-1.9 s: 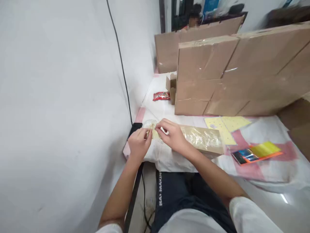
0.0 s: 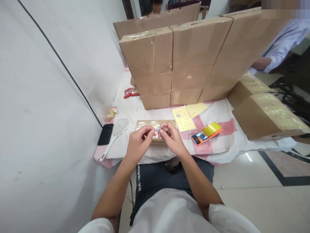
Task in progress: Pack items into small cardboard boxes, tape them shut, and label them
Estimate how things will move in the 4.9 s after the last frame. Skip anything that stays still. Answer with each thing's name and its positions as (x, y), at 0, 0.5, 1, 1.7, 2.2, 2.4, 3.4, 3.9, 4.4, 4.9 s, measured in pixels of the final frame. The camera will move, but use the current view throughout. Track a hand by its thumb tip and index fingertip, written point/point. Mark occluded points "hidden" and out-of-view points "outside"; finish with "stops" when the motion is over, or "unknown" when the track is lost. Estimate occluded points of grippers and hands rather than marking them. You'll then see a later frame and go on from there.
small blue-white sticker: (157, 131) (159, 129) (160, 134) (151, 130) (152, 131) (156, 134) (179, 146) (176, 136) (175, 134) hidden
small blue-white sticker: (159, 131) (160, 129) (163, 134) (184, 119) (188, 122) stops
left hand: (154, 131)/(155, 132) (156, 133)/(158, 134) (158, 132)/(159, 138) (150, 128)/(149, 134) (149, 129)/(149, 135) (157, 134)/(158, 137) (178, 146)/(178, 148) (159, 130)/(158, 123) stops
right hand: (159, 130)/(160, 129) (161, 127)/(160, 135) (164, 132)/(167, 139) (186, 120)/(185, 124) (192, 119)/(191, 117) (178, 126)/(177, 134) (181, 145)/(179, 148) (179, 135)/(176, 137) (177, 141)/(172, 137) (177, 143)/(172, 136)

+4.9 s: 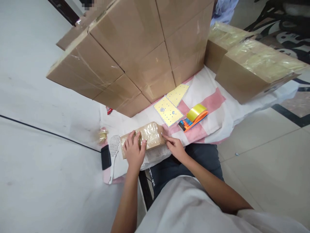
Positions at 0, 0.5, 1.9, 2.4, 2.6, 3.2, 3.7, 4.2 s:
small taped cardboard box: (143, 138) (142, 138) (221, 123) (235, 100) (242, 89) (257, 64) (254, 60) (254, 60)
left hand: (143, 140)/(140, 133) (143, 140)/(140, 133) (149, 156)/(149, 151) (154, 152)/(153, 146) (154, 152)/(153, 146) (154, 151)/(153, 146) (152, 151)/(151, 145) (142, 146)/(144, 145)
right hand: (166, 141)/(160, 135) (167, 140)/(160, 135) (223, 154)/(227, 140) unknown

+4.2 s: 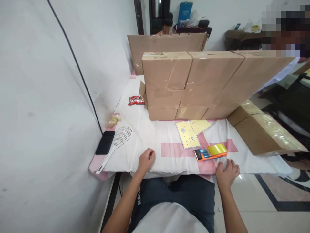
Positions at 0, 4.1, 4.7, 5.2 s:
small taped cardboard box: (144, 93) hidden (158, 137) (159, 137)
red snack packet: (137, 100) (159, 135) (160, 140) hidden
left hand: (153, 153)/(154, 153) (156, 130)/(162, 129) (141, 136)/(135, 124) (145, 137)/(135, 127)

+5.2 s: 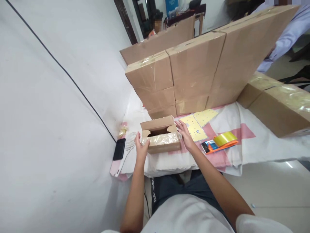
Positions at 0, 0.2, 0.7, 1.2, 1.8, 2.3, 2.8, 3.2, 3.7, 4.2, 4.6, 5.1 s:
orange tape dispenser with yellow roll: (220, 142) (220, 142) (220, 142) (219, 142) (207, 153) (202, 150) (201, 151) (200, 151) (202, 166) (232, 158) (206, 144) (202, 144)
strip of clear tape: hidden hidden hidden hidden hidden hidden (195, 176) (186, 181) (188, 187) (151, 180) (148, 162) (150, 156)
left hand: (147, 139)/(137, 132) (149, 140)/(144, 130) (167, 146)/(162, 135) (168, 147)/(165, 138) (200, 165)/(200, 159) (201, 163)/(201, 165) (199, 172)/(196, 176) (193, 170)/(189, 176) (196, 180)/(196, 182) (156, 171)/(157, 175) (149, 163)/(148, 156) (153, 163)/(152, 156)
right hand: (178, 131)/(177, 121) (174, 131)/(171, 125) (217, 153)/(216, 153) (214, 141)/(215, 145) (206, 152)/(204, 149) (205, 145)/(202, 150) unknown

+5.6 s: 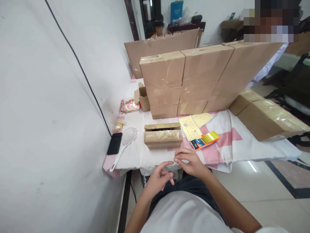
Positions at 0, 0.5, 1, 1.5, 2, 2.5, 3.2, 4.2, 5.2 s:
strip of clear tape: (173, 163) (159, 134) (147, 134) (149, 133) (150, 131) (149, 132) (149, 134) hidden hidden
left hand: (174, 174)/(173, 164) (150, 141)/(146, 133) (146, 140)/(145, 135) (144, 138)/(147, 134) (147, 138)/(151, 134) (147, 140)/(150, 135) (148, 144)/(151, 138) (149, 147)/(150, 139) (152, 147)/(150, 138)
right hand: (177, 159)/(176, 163) (171, 136)/(173, 140) (147, 128)/(150, 131) (148, 126)/(149, 128) (150, 125)/(150, 126) (149, 126)/(151, 127) (144, 127)/(152, 124) (185, 116)/(181, 116) (199, 133)/(197, 133)

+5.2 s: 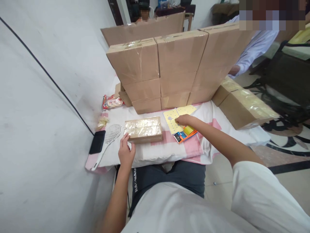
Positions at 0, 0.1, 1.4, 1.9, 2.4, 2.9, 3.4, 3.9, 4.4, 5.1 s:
small blue-white sticker: hidden hidden (167, 142) (174, 138) (177, 136) (177, 138) (177, 141) (176, 140) (173, 140) (170, 137)
left hand: (132, 143)/(130, 135) (132, 143)/(130, 135) (164, 145)/(166, 145) (170, 139)/(170, 142) (174, 138)/(173, 140) (174, 141)/(173, 141) (173, 144)/(174, 144) (171, 144)/(169, 145) (172, 141)/(163, 142) (167, 140)/(167, 140)
right hand: (182, 125)/(180, 126) (182, 125)/(180, 126) (168, 141)/(170, 145) (179, 139)/(178, 145) (180, 140)/(178, 140) (178, 141)/(176, 142) (178, 146)/(174, 146) (178, 142)/(177, 146) (174, 141)/(174, 143) (170, 138)/(170, 139)

